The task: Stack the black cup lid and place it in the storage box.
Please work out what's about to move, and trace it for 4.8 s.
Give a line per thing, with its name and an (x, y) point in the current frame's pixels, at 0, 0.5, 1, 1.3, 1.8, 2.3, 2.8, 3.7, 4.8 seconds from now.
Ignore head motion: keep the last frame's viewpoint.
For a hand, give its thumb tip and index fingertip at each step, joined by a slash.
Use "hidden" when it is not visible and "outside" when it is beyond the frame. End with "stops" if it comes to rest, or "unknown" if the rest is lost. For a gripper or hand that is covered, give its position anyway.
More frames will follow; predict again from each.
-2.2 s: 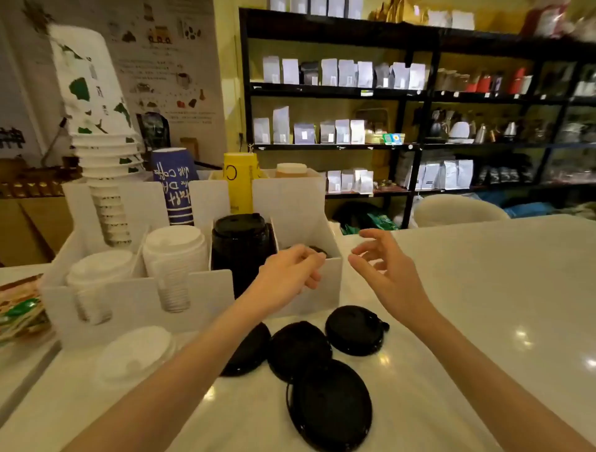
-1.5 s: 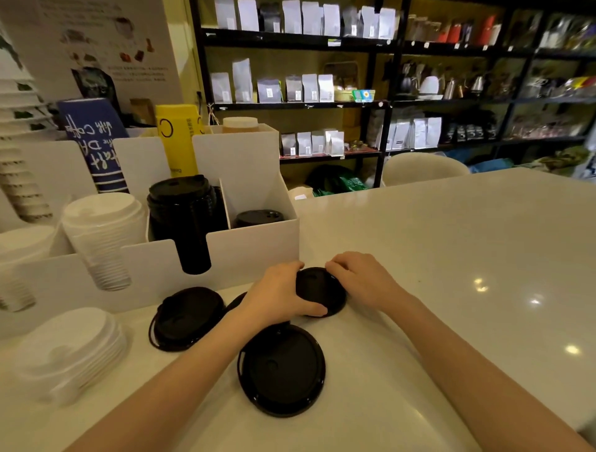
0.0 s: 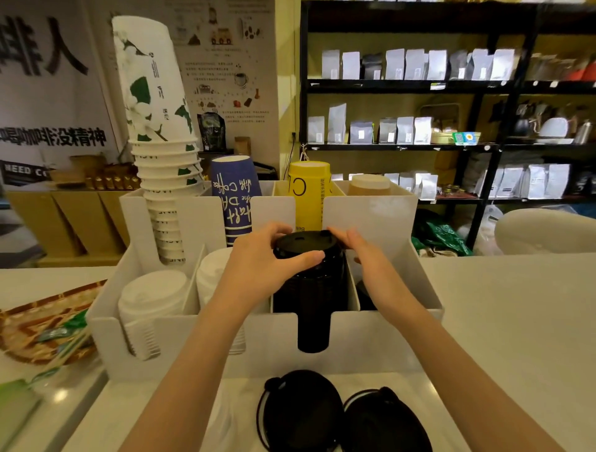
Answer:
black cup lid: (305, 244) (313, 250) (313, 251) (310, 257) (310, 257) (310, 257) (310, 257) (310, 257) hidden
black cup lid: outside outside outside outside outside outside (400, 426) (318, 230) (310, 250)
left hand: (321, 250)/(298, 220) (332, 258)/(306, 235) (324, 262)/(302, 238) (336, 279)/(310, 234) (387, 444)/(395, 396) outside outside/(396, 386) (290, 241)/(295, 209) (324, 264)/(309, 233)
right hand: (345, 228)/(328, 236) (339, 239)/(321, 234) (328, 252)/(334, 221) (356, 291)/(366, 238) outside outside outside/(409, 389) (327, 262)/(335, 219) (321, 280)/(330, 238)

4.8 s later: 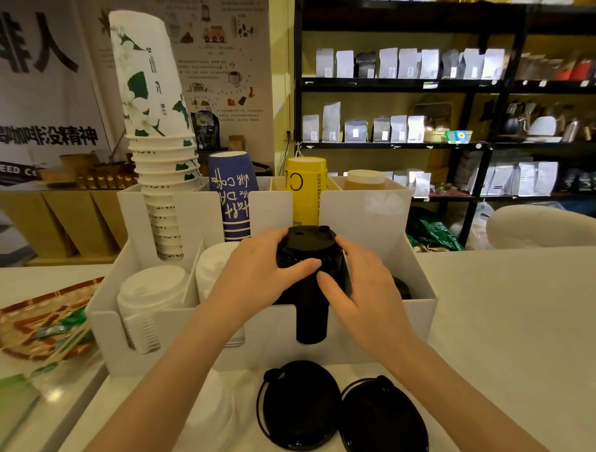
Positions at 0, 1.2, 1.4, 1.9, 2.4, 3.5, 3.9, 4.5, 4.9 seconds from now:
black cup lid: (383, 419) (383, 419) (382, 426) (401, 415) (382, 304) (309, 231) (306, 235) (306, 238) (310, 239)
left hand: (322, 256)/(307, 227) (394, 385)/(379, 330) outside/(384, 374) outside/(402, 370) (386, 360)/(356, 266) (301, 233)/(310, 226) (303, 238)/(304, 220) (304, 243)/(300, 219) (303, 249)/(294, 222)
right hand: (319, 271)/(328, 231) outside/(413, 386) outside/(402, 412) outside/(411, 385) (400, 339)/(404, 277) (330, 245)/(329, 224) (322, 255)/(327, 231) (331, 253)/(331, 231) (327, 256)/(330, 226)

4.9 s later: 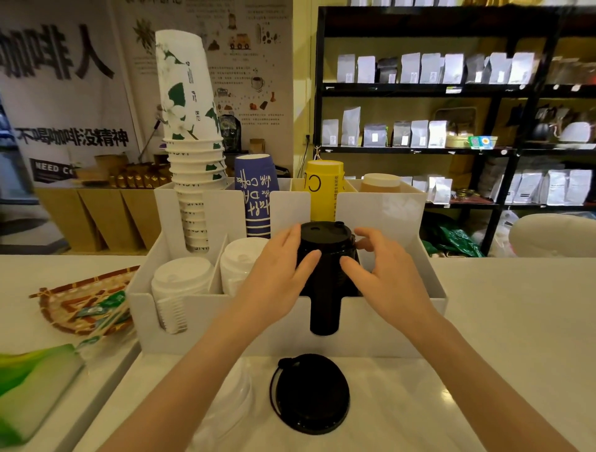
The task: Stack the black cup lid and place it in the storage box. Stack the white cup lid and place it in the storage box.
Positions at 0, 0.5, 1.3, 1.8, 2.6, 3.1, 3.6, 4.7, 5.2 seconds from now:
black cup lid: (312, 393) (312, 393) (319, 403) (327, 329) (329, 211) (321, 228) (323, 233) stops
stack of white cup lids: (222, 399) (222, 399) (222, 399) (222, 399) (222, 399) (222, 399) (222, 399) (222, 399) (208, 394)
left hand: (319, 245)/(311, 220) (316, 365)/(298, 304) (330, 427)/(303, 356) (338, 374)/(315, 288) (315, 229)/(313, 194) (321, 243)/(315, 210) (327, 249)/(318, 214) (225, 392)/(199, 309) outside/(194, 346)
right hand: (341, 252)/(345, 225) (331, 335)/(324, 290) (324, 421)/(322, 357) (326, 346)/(336, 290) (345, 239)/(347, 200) (337, 255)/(342, 223) (341, 257)/(346, 226) (230, 395)/(234, 313) (223, 443)/(224, 361)

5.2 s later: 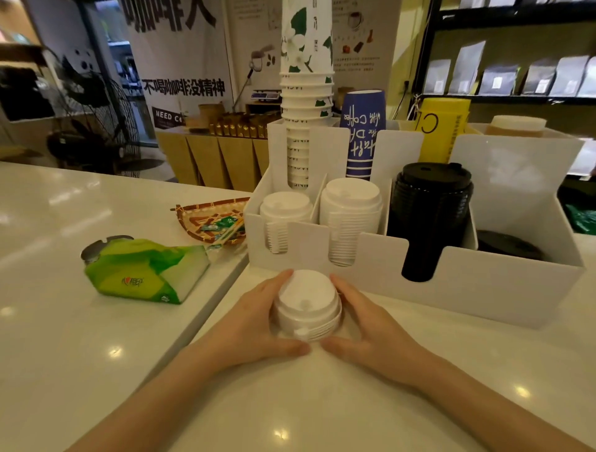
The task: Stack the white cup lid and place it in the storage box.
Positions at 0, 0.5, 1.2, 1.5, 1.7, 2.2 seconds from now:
stack of white cup lids: (307, 302) (283, 236) (288, 186) (289, 194) stops
left hand: (312, 349)/(295, 264) (285, 280)/(272, 205) (282, 209)/(280, 164) (284, 216)/(283, 173) (283, 214)/(281, 174) (283, 224)/(283, 179)
right hand: (319, 340)/(326, 277) (291, 270)/(301, 201) (293, 203)/(298, 165) (293, 206)/(298, 178) (294, 203)/(297, 179) (291, 208)/(300, 191)

